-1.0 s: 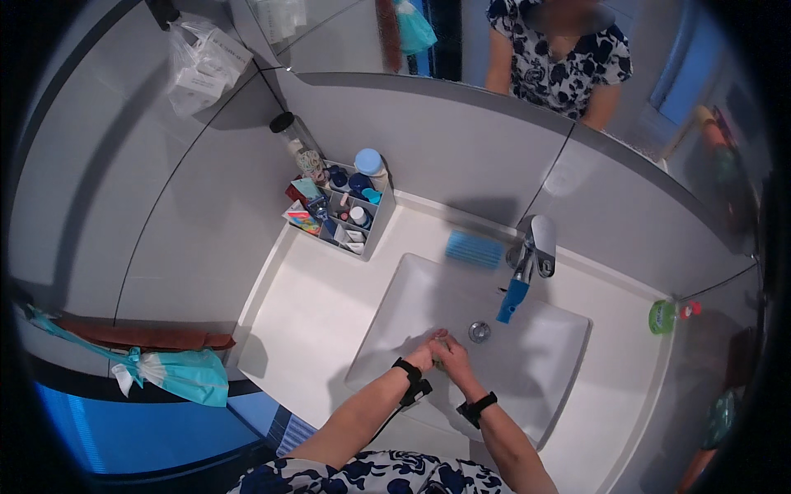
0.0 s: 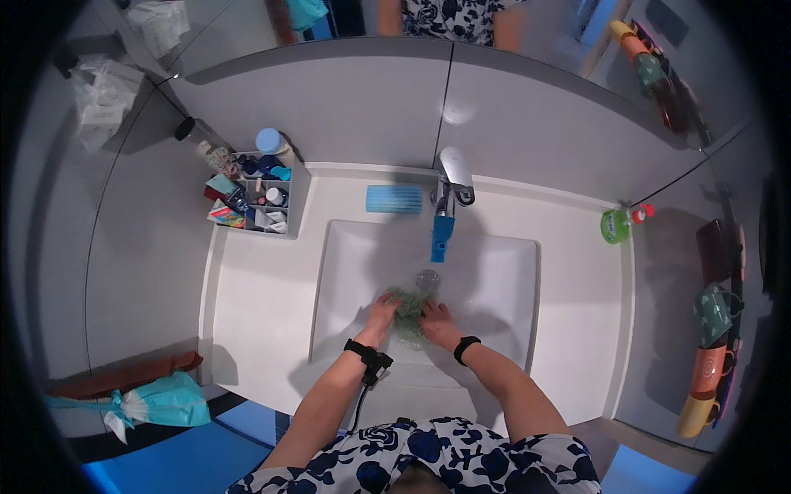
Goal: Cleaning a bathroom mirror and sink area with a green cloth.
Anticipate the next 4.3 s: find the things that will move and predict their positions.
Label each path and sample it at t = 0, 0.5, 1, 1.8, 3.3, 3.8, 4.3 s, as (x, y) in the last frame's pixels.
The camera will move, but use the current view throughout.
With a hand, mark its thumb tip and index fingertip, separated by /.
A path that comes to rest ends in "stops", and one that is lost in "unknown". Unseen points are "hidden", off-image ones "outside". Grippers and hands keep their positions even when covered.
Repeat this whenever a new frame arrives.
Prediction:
green cloth: (409, 315) (399, 321) (450, 301) (442, 300) (451, 304) (458, 325) (438, 326)
left hand: (400, 301)/(391, 295) (404, 308)/(408, 300) (432, 290)/(440, 287) (455, 315)/(456, 308) (453, 324)/(446, 314) (453, 337)/(449, 321) (470, 341)/(458, 326)
right hand: (430, 322)/(430, 317) (411, 326)/(415, 324) (460, 274)/(440, 280) (438, 282)/(441, 285) (444, 285)/(443, 282) (473, 318)/(468, 309) (484, 345)/(491, 312)

